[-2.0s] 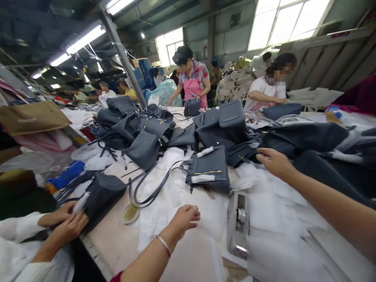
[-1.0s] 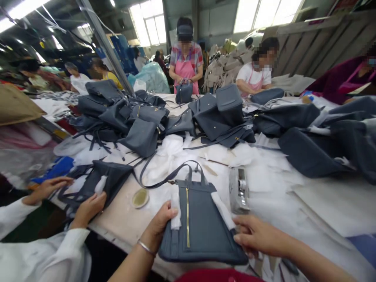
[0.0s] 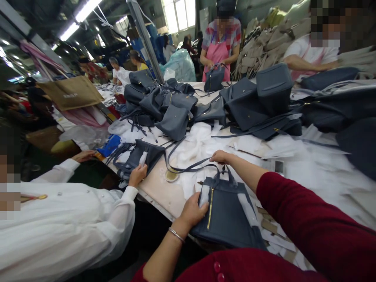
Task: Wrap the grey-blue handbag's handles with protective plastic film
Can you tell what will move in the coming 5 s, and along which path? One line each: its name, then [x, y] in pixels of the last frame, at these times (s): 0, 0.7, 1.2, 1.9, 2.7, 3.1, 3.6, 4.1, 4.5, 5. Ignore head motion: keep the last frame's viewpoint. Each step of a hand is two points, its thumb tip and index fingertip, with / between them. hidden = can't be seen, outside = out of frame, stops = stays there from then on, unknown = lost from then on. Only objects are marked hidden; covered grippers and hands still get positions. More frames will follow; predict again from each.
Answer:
grey-blue handbag with gold zipper: [226, 213] [228, 214] [233, 233] outside [240, 232] [236, 226] [234, 230] [230, 225] [221, 216] [222, 211]
left hand: [207, 203]/[204, 196] [206, 202]/[203, 195] [206, 204]/[202, 199] [179, 196]/[220, 235] [223, 222]/[222, 225] [218, 208]/[219, 214] [223, 205]/[221, 211] [225, 214]/[227, 222] [178, 182]/[173, 176] [197, 196]/[194, 195]
right hand: [210, 160]/[212, 161] [219, 155]/[217, 155] [254, 138]/[214, 106] [211, 216]/[202, 223] [228, 187]/[215, 186] [226, 198]/[223, 202] [210, 190]/[215, 200] [210, 205]/[215, 211] [222, 197]/[226, 206] [224, 194]/[227, 202]

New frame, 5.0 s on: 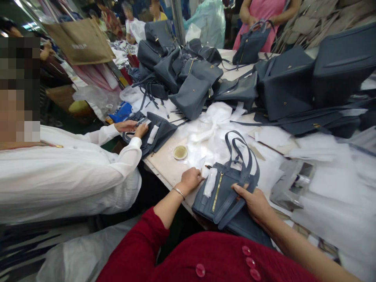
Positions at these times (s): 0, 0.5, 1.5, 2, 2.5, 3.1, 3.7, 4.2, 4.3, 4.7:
grey-blue handbag with gold zipper: [229, 201] [231, 203] [234, 206] [241, 216] [243, 216] [241, 215] stops
translucent plastic film sleeve: hidden [191, 164] [140, 185] [195, 217] [212, 210] [210, 209] [210, 209] [210, 209] [210, 209] [209, 213]
left hand: [203, 178]/[200, 177] [189, 172]/[188, 174] [139, 188]/[142, 188] [207, 206]/[205, 211] [218, 211]/[211, 215] [216, 208]/[213, 214] [214, 211]/[207, 214] [217, 212]/[207, 212] [217, 212]/[207, 212] [216, 215]/[207, 217]
right hand: [235, 185]/[237, 193] [241, 188]/[242, 196] [240, 189]/[237, 193] [253, 176]/[245, 176] [266, 168]/[259, 169] [247, 177]/[242, 177] [262, 168]/[256, 168] [262, 168]/[256, 168] [261, 169]/[254, 169] [257, 170]/[250, 169]

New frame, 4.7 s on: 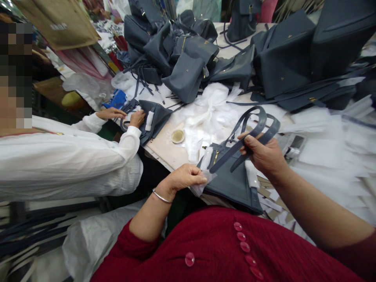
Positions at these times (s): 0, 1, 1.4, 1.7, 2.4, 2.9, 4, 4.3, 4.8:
grey-blue handbag with gold zipper: [230, 177] [230, 180] [229, 179] [226, 180] [220, 173] [222, 173] [230, 184] [236, 183] [238, 182]
translucent plastic film sleeve: [203, 181] [203, 182] [209, 174] [212, 171] [219, 180] [220, 176] [209, 177] [211, 162] [214, 158]
translucent plastic film sleeve: hidden hidden hidden hidden hidden [189, 145] [205, 177] [214, 195] [224, 190]
left hand: [208, 182]/[201, 185] [212, 169]/[213, 176] [212, 161]/[213, 166] [217, 162]/[219, 169] [204, 155]/[200, 155] [188, 150]/[188, 144] unknown
right hand: [245, 137]/[240, 139] [216, 162]/[221, 174] [221, 154]/[218, 164] [218, 161]/[217, 166] [224, 156]/[223, 160] [230, 152]/[229, 155] [239, 139]/[238, 142] [245, 131]/[245, 134] [255, 123]/[254, 126]

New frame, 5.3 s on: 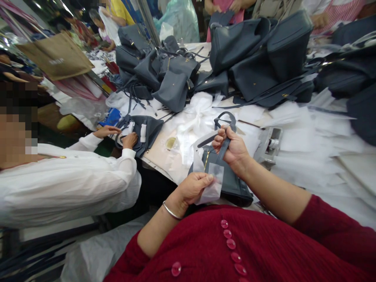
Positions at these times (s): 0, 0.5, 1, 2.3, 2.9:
grey-blue handbag with gold zipper: [226, 176] [224, 177] [220, 171] [212, 179] [220, 177]
translucent plastic film sleeve: [212, 183] [211, 168] [203, 172] [201, 176] [196, 184]
left hand: [214, 177]/[216, 184] [210, 169]/[212, 170] [206, 167]/[209, 169] [201, 173]/[203, 176] [198, 172]/[201, 175]
right hand: [226, 125]/[225, 128] [212, 153]/[206, 156] [208, 158]/[205, 169] [206, 159]/[204, 164] [224, 137]/[221, 145]

